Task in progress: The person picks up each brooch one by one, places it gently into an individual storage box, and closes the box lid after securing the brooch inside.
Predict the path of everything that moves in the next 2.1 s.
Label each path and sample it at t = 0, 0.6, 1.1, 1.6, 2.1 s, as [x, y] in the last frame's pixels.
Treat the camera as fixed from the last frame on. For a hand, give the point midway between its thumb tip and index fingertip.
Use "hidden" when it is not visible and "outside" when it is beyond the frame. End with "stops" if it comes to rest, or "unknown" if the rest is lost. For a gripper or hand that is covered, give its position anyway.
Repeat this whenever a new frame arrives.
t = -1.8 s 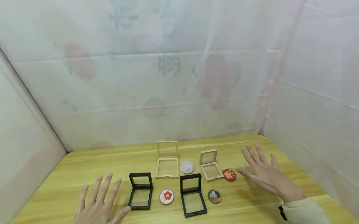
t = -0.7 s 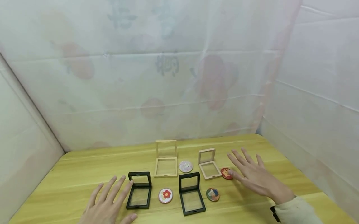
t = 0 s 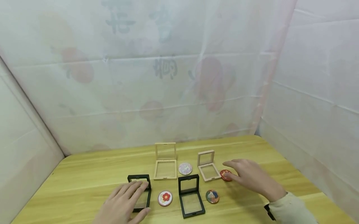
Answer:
left hand: [152, 199] [165, 198] [171, 193] [175, 191] [179, 193]
right hand: [227, 172] [221, 179] [215, 183] [216, 187] [216, 188]

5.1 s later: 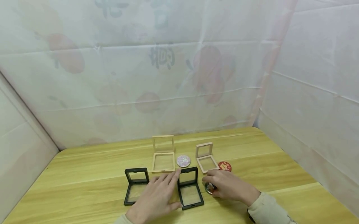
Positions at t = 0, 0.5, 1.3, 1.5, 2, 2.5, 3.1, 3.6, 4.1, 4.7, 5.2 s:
round multicolored brooch: [210, 187] [208, 188] [201, 191] [199, 192] [196, 193] [193, 194] stops
right hand: [210, 190] [208, 191] [203, 197] [201, 197] [198, 199] [195, 200] stops

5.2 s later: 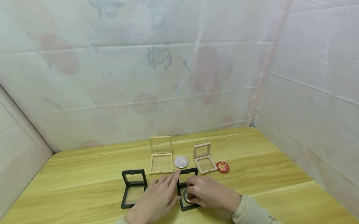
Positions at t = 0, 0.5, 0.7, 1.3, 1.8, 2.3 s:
left hand: [182, 186] [182, 186] [182, 186] [183, 187] [182, 182] [180, 174]
right hand: [191, 203] [194, 193] [199, 186] [200, 172] [197, 171] [196, 173]

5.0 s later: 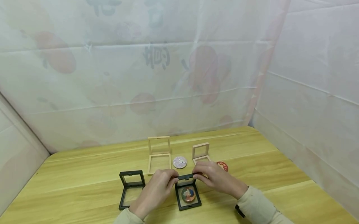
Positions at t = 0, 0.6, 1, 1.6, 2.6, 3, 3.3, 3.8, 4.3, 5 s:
round multicolored brooch: [188, 195] [188, 195] [188, 195] [188, 195] [185, 187] stops
left hand: [181, 181] [181, 182] [181, 186] [181, 190] [181, 201] stops
right hand: [195, 179] [195, 181] [195, 183] [195, 188] [196, 199] stops

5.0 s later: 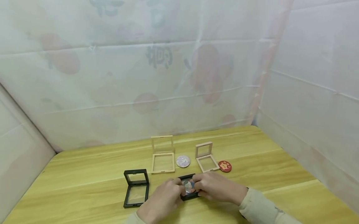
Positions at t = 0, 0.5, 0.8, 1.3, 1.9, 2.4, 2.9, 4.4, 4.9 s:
left hand: [185, 202] [180, 194] [174, 189] [164, 180] [150, 192] [139, 197] [128, 199] [130, 187] [131, 189]
right hand: [200, 198] [196, 195] [194, 191] [192, 189] [192, 189] [192, 189] [194, 188] [190, 188] [181, 183]

